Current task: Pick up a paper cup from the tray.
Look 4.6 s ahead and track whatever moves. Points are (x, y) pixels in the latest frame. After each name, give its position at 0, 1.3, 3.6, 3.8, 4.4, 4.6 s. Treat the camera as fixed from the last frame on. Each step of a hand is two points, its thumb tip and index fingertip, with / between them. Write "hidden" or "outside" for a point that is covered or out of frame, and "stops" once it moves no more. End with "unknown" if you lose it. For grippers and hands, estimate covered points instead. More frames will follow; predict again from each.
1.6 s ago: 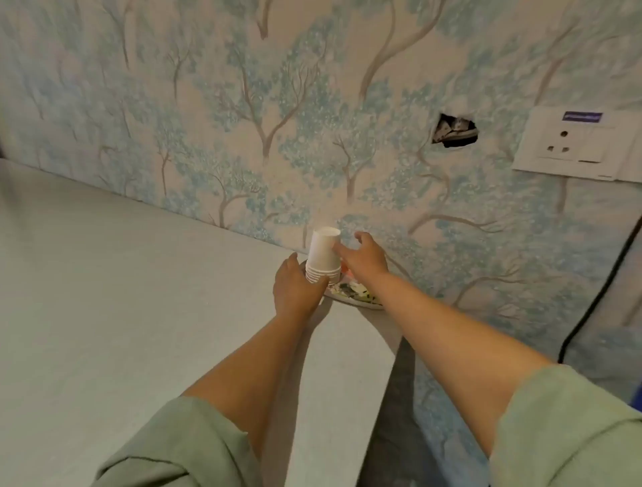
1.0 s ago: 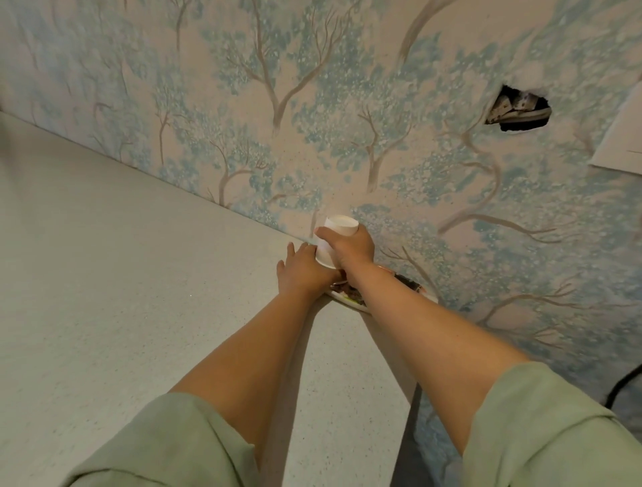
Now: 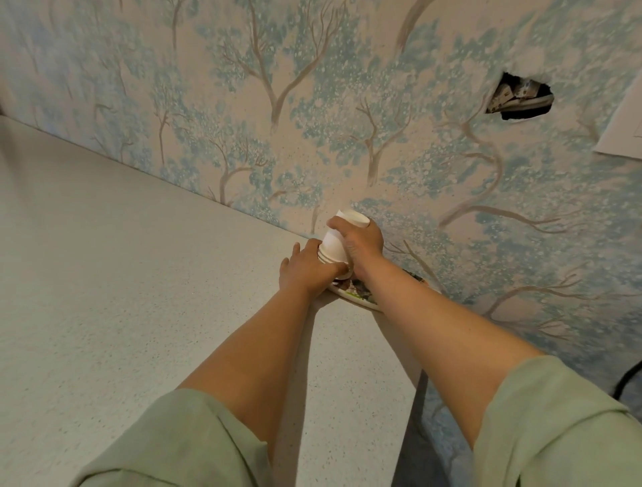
stack of white paper cups: (340, 239) (338, 234) (354, 260) (354, 258) (359, 247) (352, 251)
left hand: (347, 264)/(325, 247) (349, 264)/(324, 246) (362, 283)/(344, 253) (363, 281)/(341, 242) (339, 257)/(339, 254) (339, 255)/(339, 256)
right hand: (326, 220)/(342, 216) (312, 228)/(334, 238) (362, 271)/(356, 250) (368, 271)/(357, 246) (355, 277)/(348, 224) (333, 277)/(335, 229)

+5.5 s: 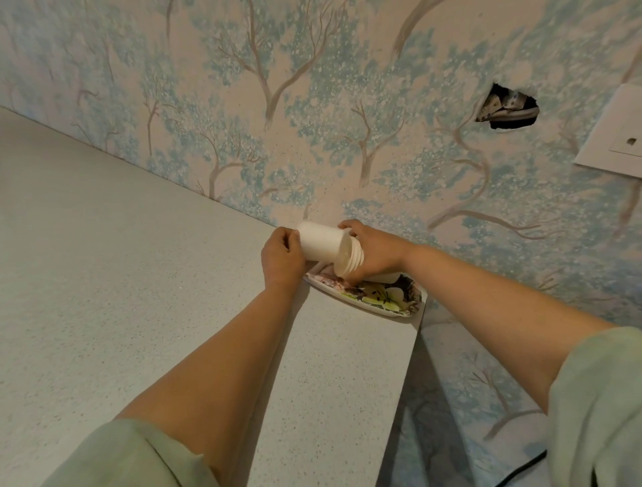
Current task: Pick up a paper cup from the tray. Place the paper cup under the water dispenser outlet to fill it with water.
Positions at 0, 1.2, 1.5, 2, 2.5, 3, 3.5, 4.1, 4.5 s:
stack of white paper cups: (356, 256) (337, 247) stops
single white paper cup: (321, 242) (281, 233) (307, 264) (402, 407) outside hidden hidden outside outside
left hand: (293, 233)/(298, 238) (251, 244)/(258, 242) (279, 252)/(290, 255) (398, 411)/(398, 391) outside unknown
right hand: (345, 284)/(337, 226) (351, 237)/(340, 184) (309, 294)/(314, 212) (366, 403)/(406, 343) outside unknown

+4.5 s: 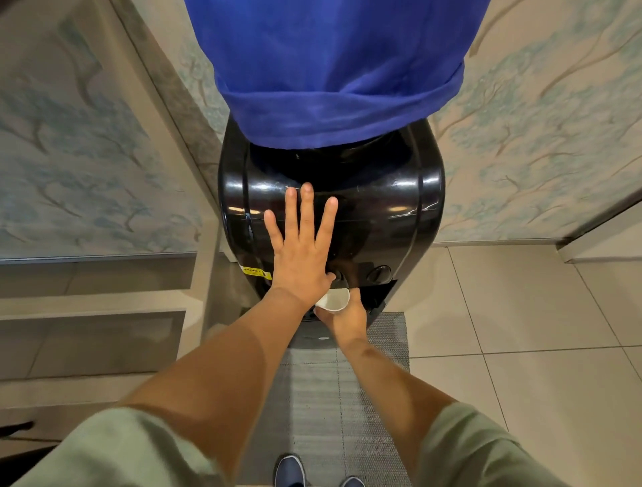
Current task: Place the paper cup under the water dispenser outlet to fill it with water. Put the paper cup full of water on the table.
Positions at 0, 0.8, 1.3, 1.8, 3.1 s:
single white paper cup: (334, 299) (331, 300) (332, 301) (335, 311) (232, 266)
left hand: (330, 274)/(324, 192) (330, 271)/(324, 194) (333, 273)/(322, 193) (330, 281)/(328, 199) outside
right hand: (312, 308)/(334, 295) (307, 303)/(332, 274) (311, 308)/(335, 291) (316, 323)/(343, 298) (168, 319)/(252, 200)

